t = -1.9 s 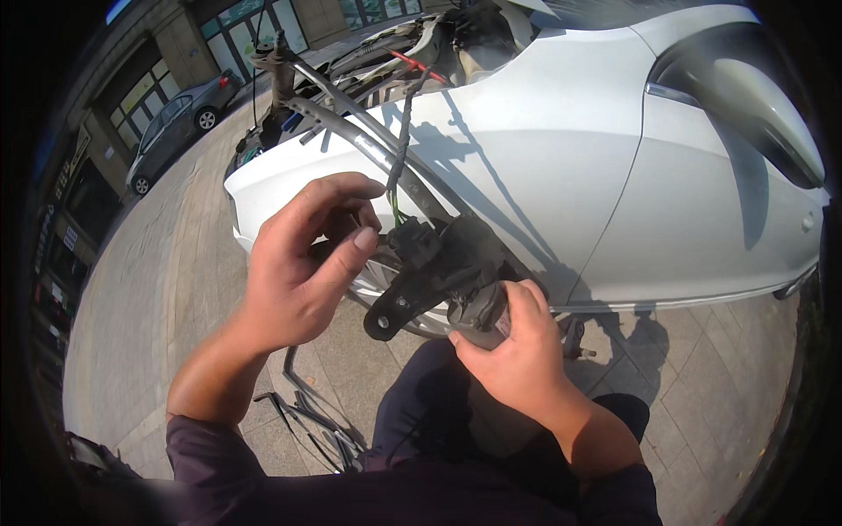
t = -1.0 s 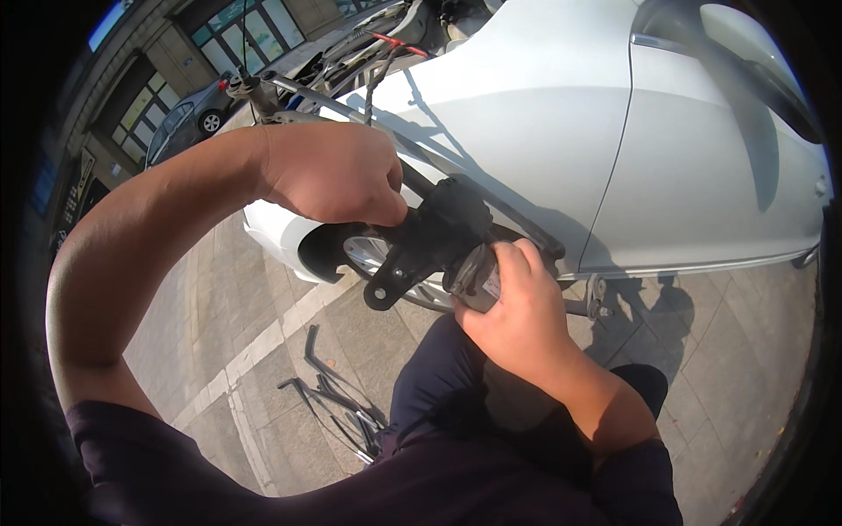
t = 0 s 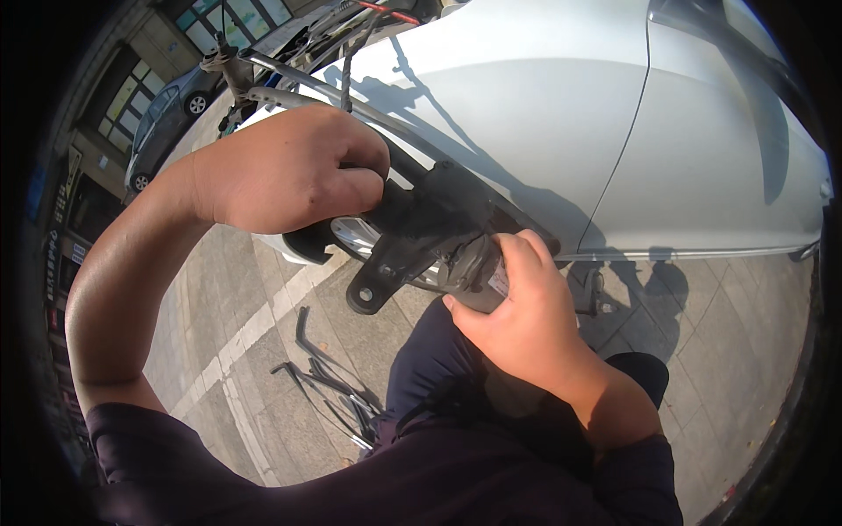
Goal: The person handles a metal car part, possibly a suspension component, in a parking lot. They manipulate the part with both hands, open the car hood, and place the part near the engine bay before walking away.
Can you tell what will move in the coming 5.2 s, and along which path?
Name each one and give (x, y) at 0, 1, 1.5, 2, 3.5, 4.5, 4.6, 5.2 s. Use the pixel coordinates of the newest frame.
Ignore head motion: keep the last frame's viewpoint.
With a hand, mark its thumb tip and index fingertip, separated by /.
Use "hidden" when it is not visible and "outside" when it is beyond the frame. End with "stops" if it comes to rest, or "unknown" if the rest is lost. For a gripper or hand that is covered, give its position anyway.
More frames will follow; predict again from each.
metal wiper motor and linkage assembly: (437, 224) (429, 230) (419, 234) (420, 243) (510, 240) (509, 242) (501, 240) (476, 235)
left hand: (360, 193)/(357, 187) (328, 145)/(341, 96) (368, 296)/(360, 259) (427, 301)/(421, 280) (473, 342)/(462, 308) (470, 338)/(464, 306) (463, 335)/(456, 303) (447, 323)/(432, 295)
right hand: (458, 299)/(491, 250) (450, 325)/(453, 286) (440, 327)/(446, 282) (439, 329)/(441, 282) (540, 310)/(504, 251) (533, 309)/(498, 266) (529, 308)/(496, 264) (503, 311)/(473, 264)

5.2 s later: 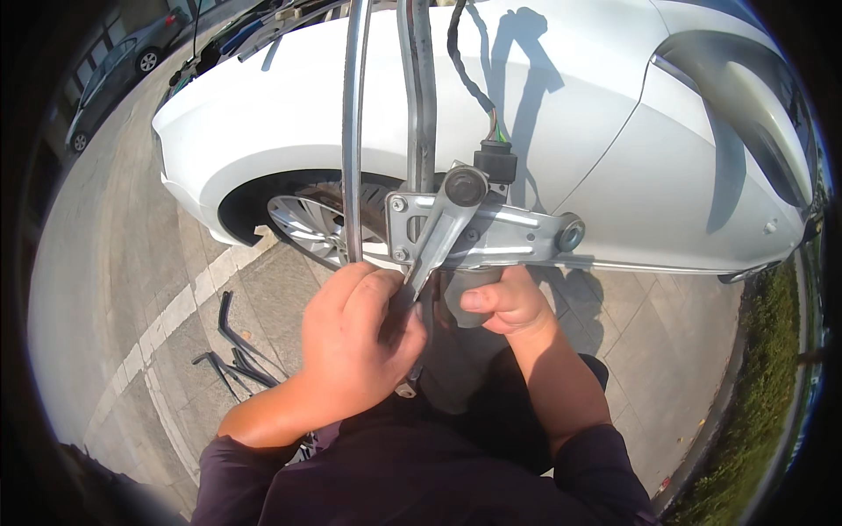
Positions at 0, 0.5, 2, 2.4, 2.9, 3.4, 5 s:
metal wiper motor and linkage assembly: (447, 226) (409, 219) (378, 238) (379, 239) (382, 245) (375, 250) (384, 236)
left hand: (409, 314)/(401, 284) (375, 301)/(360, 278) (366, 306)/(354, 299) (367, 308)/(352, 304) (374, 305)/(361, 302) (375, 302)/(368, 291) (305, 283)/(305, 257)
right hand: (469, 304)/(435, 256) (430, 295)/(412, 252) (411, 308)/(406, 265) (411, 307)/(407, 269) (414, 312)/(420, 268) (415, 314)/(424, 260) (415, 311)/(426, 258)

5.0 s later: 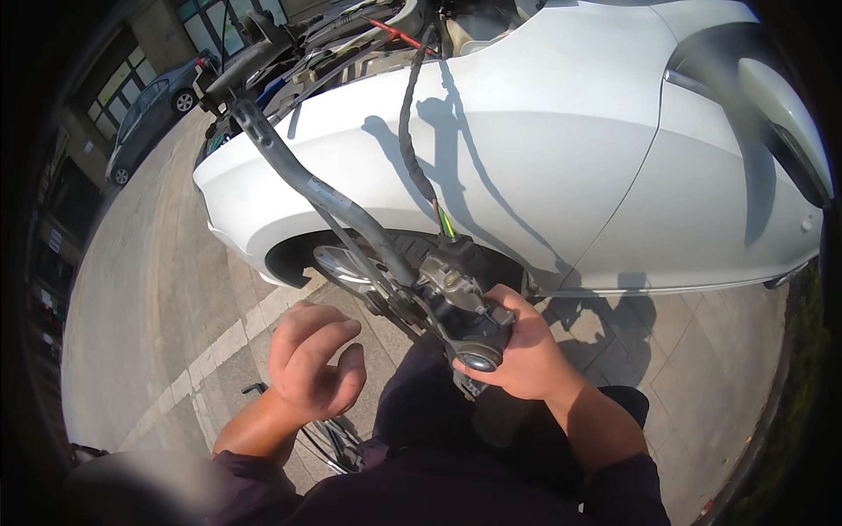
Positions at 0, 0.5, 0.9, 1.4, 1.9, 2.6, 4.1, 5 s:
metal wiper motor and linkage assembly: (428, 292) (447, 295) (438, 301) (439, 205) (319, 44) (365, 31) (420, 90) (334, 54)
left hand: (353, 342)/(351, 324) (414, 262)/(436, 242) (391, 274)/(418, 254) (316, 176)/(354, 76) (240, 79)/(285, 113) (209, 153)/(232, 166) (284, 138)/(286, 127) (245, 113)/(247, 138)
right hand: (458, 363)/(469, 312) (472, 353)/(475, 310) (486, 368)/(491, 323) (579, 354)/(594, 279) (323, 83)/(389, 57) (359, 59)/(391, 35) (353, 116)/(383, 82) (254, 90)/(291, 82)

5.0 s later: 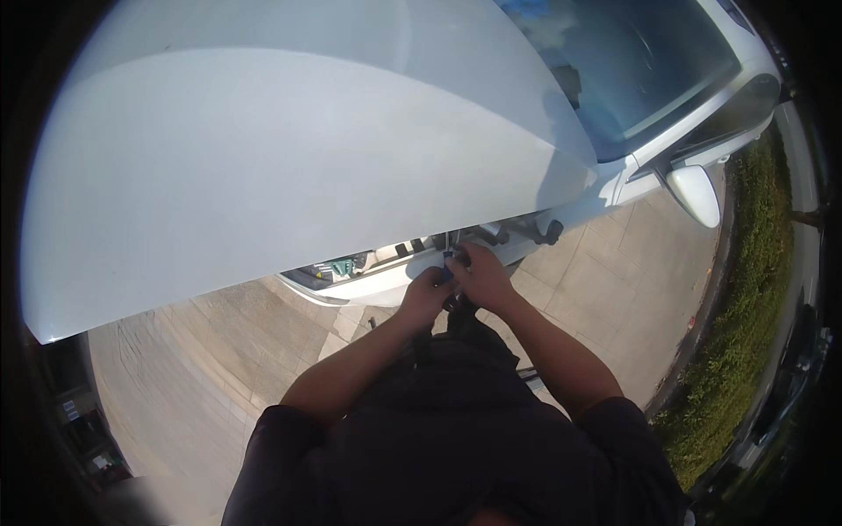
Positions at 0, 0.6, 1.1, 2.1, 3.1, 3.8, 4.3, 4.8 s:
metal wiper motor and linkage assembly: (497, 233) (452, 229) (440, 206) (457, 181) (470, 183) (423, 164) (461, 222) (487, 222)
blue-handled screwdriver: (447, 260) (472, 225) hidden hidden hidden hidden hidden hidden
left hand: (456, 278)/(449, 282) (458, 228)/(453, 228) (473, 212)/(462, 207) (471, 195)/(460, 198) (463, 205)/(461, 203) (440, 194)/(449, 203) (441, 200)/(449, 205) (433, 197)/(436, 183)
right hand: (453, 264)/(462, 244) (480, 226)/(477, 211) (458, 214)/(457, 208) (467, 211)/(471, 209) (438, 176)/(439, 173) (431, 185)/(439, 179) (423, 175)/(428, 160) (491, 252)/(511, 232)

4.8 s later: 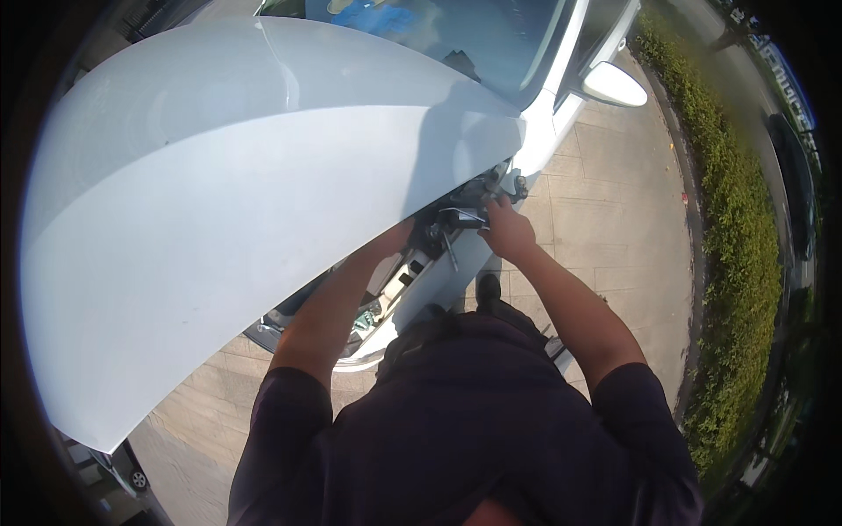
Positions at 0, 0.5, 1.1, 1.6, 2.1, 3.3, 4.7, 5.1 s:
metal wiper motor and linkage assembly: (463, 213) (457, 209) (455, 212) (458, 210) (477, 199) (455, 212) stops
left hand: (408, 217)/(403, 204) (401, 225)/(399, 219) (377, 217)/(377, 208) (366, 214)/(369, 199) (383, 294)/(377, 278) (398, 288)/(395, 285) (405, 243)/(389, 241) (404, 242)/(390, 240)
right hand: (481, 233)/(487, 207) (464, 237)/(469, 215) (466, 238)/(471, 216) (467, 232)/(472, 211) (468, 238)/(471, 218) (535, 344)/(538, 339) (555, 357)/(557, 350) (555, 357)/(559, 350)

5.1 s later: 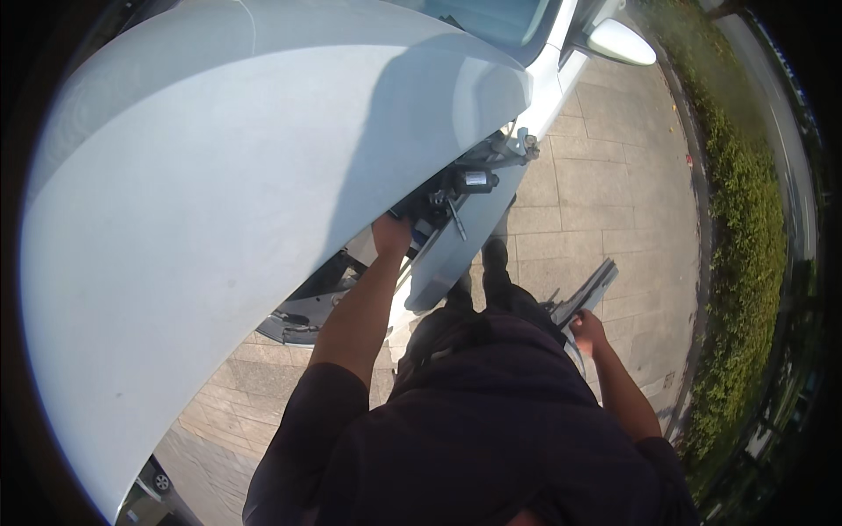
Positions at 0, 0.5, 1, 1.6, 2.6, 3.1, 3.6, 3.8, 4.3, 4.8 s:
blue-handled screwdriver: (414, 235) (417, 232) hidden hidden hidden (350, 227) (350, 227) (350, 227) hidden hidden
left hand: (406, 212)/(391, 212) (409, 209)/(395, 209) (407, 223)/(395, 220) (386, 236)/(375, 227) (353, 227)/(343, 217) (333, 320)/(351, 304) (420, 437)/(422, 430) (460, 438)/(459, 435) (360, 488)/(362, 483) (399, 483)/(407, 483)
right hand: (572, 324)/(574, 317) (575, 327)/(577, 320) (578, 327)/(581, 320) (578, 332)/(581, 326) (583, 332)/(585, 326) (579, 283)/(580, 279) (418, 311)/(425, 323) (320, 381)/(340, 402) (230, 458)/(254, 476) (213, 472)/(227, 480)

